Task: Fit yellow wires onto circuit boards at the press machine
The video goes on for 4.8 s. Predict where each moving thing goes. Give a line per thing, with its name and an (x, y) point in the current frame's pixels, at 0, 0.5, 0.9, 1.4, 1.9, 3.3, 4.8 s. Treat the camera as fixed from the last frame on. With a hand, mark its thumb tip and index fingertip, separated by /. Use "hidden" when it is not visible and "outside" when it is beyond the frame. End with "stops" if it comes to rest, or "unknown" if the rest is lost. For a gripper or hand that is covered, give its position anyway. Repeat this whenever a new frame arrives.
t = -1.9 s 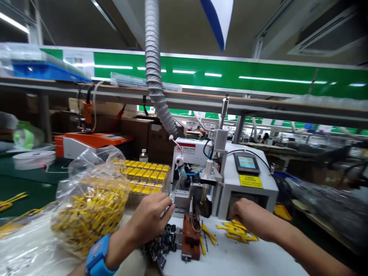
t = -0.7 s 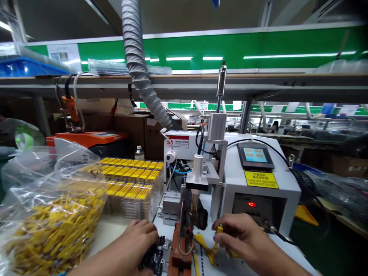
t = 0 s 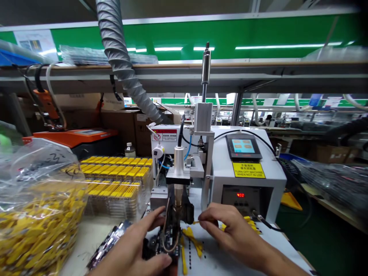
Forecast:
black circuit board: (161, 245) (166, 250) (170, 255) (170, 255) (173, 257) (170, 257) hidden
yellow flat wire: (201, 222) (200, 223) (187, 239) (186, 240) (186, 241) (186, 240) (194, 240)
left hand: (159, 258)/(168, 207) (167, 258)/(177, 231) (169, 269)/(177, 236) (167, 268)/(174, 235) (169, 266)/(179, 244) (165, 268)/(174, 232) unknown
right hand: (203, 221)/(199, 228) (204, 223)/(198, 230) (197, 243)/(186, 243) (198, 247)/(184, 244) (197, 244)/(184, 243) (200, 243)/(187, 246) (240, 234)/(235, 245)

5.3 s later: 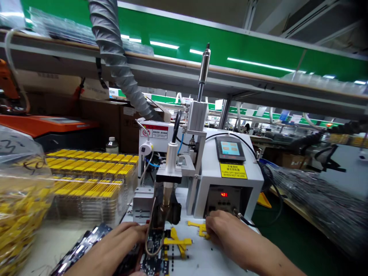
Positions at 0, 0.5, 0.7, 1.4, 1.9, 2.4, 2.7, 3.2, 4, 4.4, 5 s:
black circuit board: hidden (152, 262) (155, 242) (157, 243) (157, 241) (158, 238) stops
yellow flat wire: (178, 242) (178, 242) (171, 233) (168, 242) stops
yellow flat wire: (197, 225) (204, 227) (177, 231) (171, 232) stops
right hand: (215, 232)/(213, 242) (195, 226)/(188, 232) (184, 237)/(173, 242) (180, 245)/(166, 248) (183, 247)/(166, 246) stops

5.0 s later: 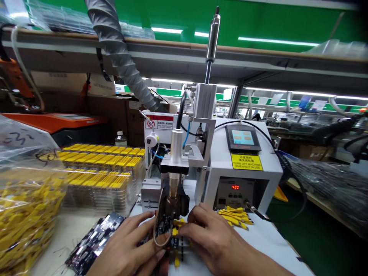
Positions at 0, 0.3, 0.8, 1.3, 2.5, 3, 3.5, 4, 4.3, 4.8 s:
left hand: (159, 246)/(172, 237) (159, 248)/(165, 223) (158, 245)/(167, 224) (155, 249)/(167, 226) (161, 250)/(172, 237) (157, 244)/(168, 225) (155, 246)/(169, 229) (153, 249)/(168, 229) (152, 250)/(166, 230) (151, 249)/(165, 224)

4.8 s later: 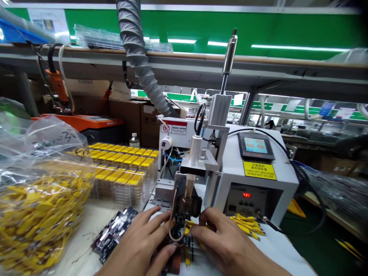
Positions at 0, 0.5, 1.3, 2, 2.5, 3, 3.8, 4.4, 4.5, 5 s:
black circuit board: (178, 228) (178, 229) (178, 232) (177, 238) hidden hidden hidden hidden hidden hidden
yellow flat wire: (187, 231) (187, 231) (189, 232) (191, 240) hidden hidden hidden hidden hidden hidden
yellow flat wire: (191, 224) (192, 224) (192, 224) (190, 233) hidden hidden hidden hidden hidden hidden
black circuit board: hidden hidden hidden hidden (145, 243) (156, 238) (173, 229) (176, 231) stops
yellow flat wire: hidden hidden hidden hidden (216, 221) (214, 220) (197, 221) (188, 230) stops
left hand: (165, 243)/(178, 222) (169, 242)/(180, 222) (169, 242)/(180, 222) (159, 250)/(169, 226) (119, 266)/(154, 241) unknown
right hand: (202, 236)/(189, 235) (200, 238)/(188, 238) (201, 239)/(192, 243) (203, 242)/(197, 252) (219, 229)/(214, 233) (234, 234)/(227, 242) (210, 223)/(200, 225) (202, 234)/(187, 235) (203, 235)/(188, 236) (203, 238)/(187, 235)

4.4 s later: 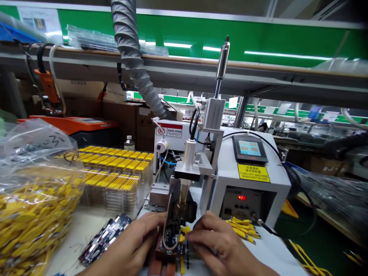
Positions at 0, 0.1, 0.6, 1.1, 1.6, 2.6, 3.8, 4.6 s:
yellow flat wire: (183, 238) (183, 238) (183, 238) (183, 239) (182, 238) (183, 238) (184, 239) (192, 240)
left hand: (157, 233)/(177, 220) (158, 235)/(179, 221) (159, 252)/(182, 235) (157, 259)/(186, 237) (162, 252)/(182, 236) (168, 250)/(174, 225) (166, 255)/(176, 226) (166, 252)/(175, 225)
right hand: (198, 241)/(182, 243) (198, 242)/(183, 244) (198, 245)/(182, 243) (199, 246)/(182, 241) (199, 243)/(183, 240) (200, 243)/(185, 241) (200, 243)/(186, 242) (201, 243)/(191, 237)

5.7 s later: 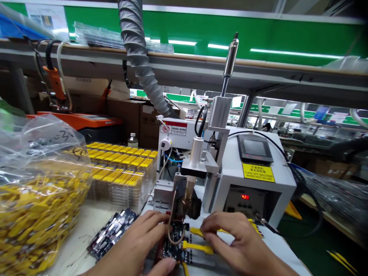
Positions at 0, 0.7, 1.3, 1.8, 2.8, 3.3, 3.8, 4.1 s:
yellow flat wire: (197, 232) (189, 234) (188, 233) (188, 234) (187, 234) hidden hidden hidden
black circuit board: hidden hidden hidden hidden hidden (129, 230) (154, 243) (171, 251)
yellow flat wire: hidden hidden hidden hidden hidden (195, 233) (196, 238) (204, 228)
left hand: (170, 256)/(179, 234) (170, 257)/(180, 234) (171, 257)/(181, 234) (168, 263)/(179, 240) (174, 266)/(179, 236) (140, 221)/(144, 220) unknown
right hand: (208, 232)/(202, 238) (202, 238)/(186, 238) (203, 237)/(188, 239) (203, 239)/(188, 240) (194, 237)/(187, 238) outside (207, 237)/(202, 239) (212, 233)/(205, 234)

